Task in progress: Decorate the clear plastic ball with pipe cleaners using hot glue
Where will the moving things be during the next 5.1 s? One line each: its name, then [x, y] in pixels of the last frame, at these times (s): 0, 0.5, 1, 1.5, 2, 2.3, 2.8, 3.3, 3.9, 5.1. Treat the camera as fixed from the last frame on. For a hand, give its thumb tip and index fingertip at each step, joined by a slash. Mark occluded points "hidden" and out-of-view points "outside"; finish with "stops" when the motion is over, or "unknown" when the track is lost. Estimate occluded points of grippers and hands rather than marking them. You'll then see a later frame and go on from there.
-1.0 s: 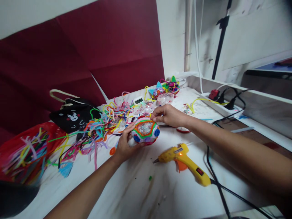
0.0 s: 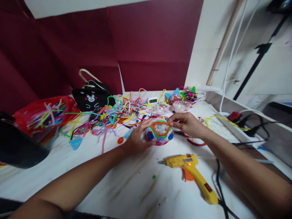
clear plastic ball decorated with pipe cleaners: [160, 132] [159, 132] [159, 132] [159, 132] [158, 132] [158, 132] [156, 133] [156, 132] [152, 133] [156, 132]
yellow hot glue gun: [188, 164] [188, 164] [188, 164] [188, 164] [188, 164] [188, 164] [188, 164] [188, 164] [190, 165] [191, 129]
left hand: [155, 145]/[153, 125] [155, 145]/[152, 124] [152, 143]/[152, 124] [152, 143]/[151, 124] [151, 143]/[150, 122] [151, 139]/[151, 120] [158, 141]/[160, 123] [155, 140]/[157, 123] [140, 125]/[145, 113] [156, 142]/[159, 123]
right hand: [170, 124]/[169, 125] [169, 124]/[168, 125] [168, 124]/[168, 125] [168, 124]/[168, 125] [168, 124]/[167, 125] [168, 124]/[167, 125] [173, 124]/[164, 123] [191, 169]/[198, 172] [195, 182]/[196, 181] [187, 141]/[191, 133]

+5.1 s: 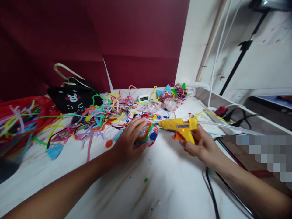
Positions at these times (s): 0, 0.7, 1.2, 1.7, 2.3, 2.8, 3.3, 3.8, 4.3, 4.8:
yellow hot glue gun: [182, 127] [180, 127] [180, 127] [178, 128] [178, 129] [179, 128] [179, 128] [186, 125] [181, 152] [177, 155]
right hand: [178, 140]/[183, 132] [175, 140]/[179, 133] [174, 138]/[177, 133] [174, 137]/[178, 142] [173, 137]/[176, 142] [173, 137]/[178, 139] [173, 137]/[178, 140] [182, 135]/[188, 140] [181, 161]/[184, 164] [150, 124]/[154, 124]

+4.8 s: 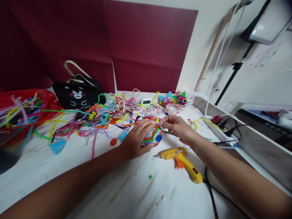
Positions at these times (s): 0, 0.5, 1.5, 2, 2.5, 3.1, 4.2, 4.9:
right hand: [158, 124]/[161, 125] [156, 126]/[159, 126] [155, 128]/[160, 126] [155, 127]/[160, 125] [155, 125]/[160, 126] [155, 123]/[159, 123] [154, 123]/[154, 122] [154, 124]/[154, 122]

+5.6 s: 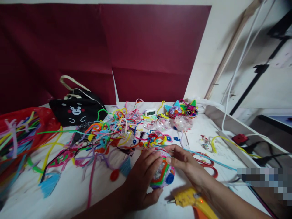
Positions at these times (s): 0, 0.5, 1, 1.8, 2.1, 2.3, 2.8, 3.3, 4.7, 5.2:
left hand: [158, 187]/[162, 162] [158, 187]/[163, 161] [159, 187]/[163, 162] [159, 185]/[163, 162] [159, 185]/[164, 162] [159, 185]/[163, 162] [159, 184]/[164, 162] [158, 183]/[164, 162] [161, 184]/[161, 155] [158, 178]/[155, 148]
right hand: [166, 159]/[165, 152] [167, 159]/[165, 151] [167, 159]/[166, 151] [167, 160]/[166, 152] [167, 160]/[166, 152] [167, 161]/[166, 152] [167, 161]/[166, 152] [167, 162]/[168, 152] [170, 160]/[170, 152] [170, 158]/[171, 152]

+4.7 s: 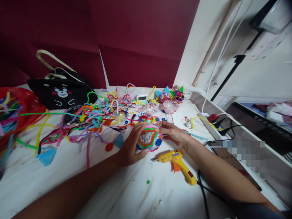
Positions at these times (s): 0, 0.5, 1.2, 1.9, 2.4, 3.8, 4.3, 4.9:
yellow hot glue gun: [176, 158] [176, 158] [176, 158] [176, 158] [176, 158] [184, 159] [182, 150] [175, 151]
right hand: [155, 130]/[156, 126] [155, 129]/[157, 127] [155, 129]/[157, 127] [158, 122]/[158, 125] [175, 152]/[175, 149] [195, 175]/[189, 166] [187, 168]/[187, 154] [171, 161]/[173, 154]

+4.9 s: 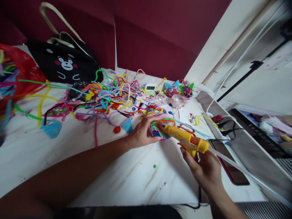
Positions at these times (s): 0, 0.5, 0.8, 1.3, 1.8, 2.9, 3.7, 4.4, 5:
yellow hot glue gun: [188, 141] [182, 140] [179, 141] [176, 141] [178, 141] [174, 143] [174, 144] [182, 141] [191, 154]
right hand: [182, 149]/[184, 144] [180, 151]/[183, 139] [178, 150]/[178, 139] [176, 149]/[178, 137] [180, 150]/[180, 139] [175, 151]/[174, 141] [177, 151]/[175, 141] [179, 151]/[183, 139] [188, 164]/[190, 165]

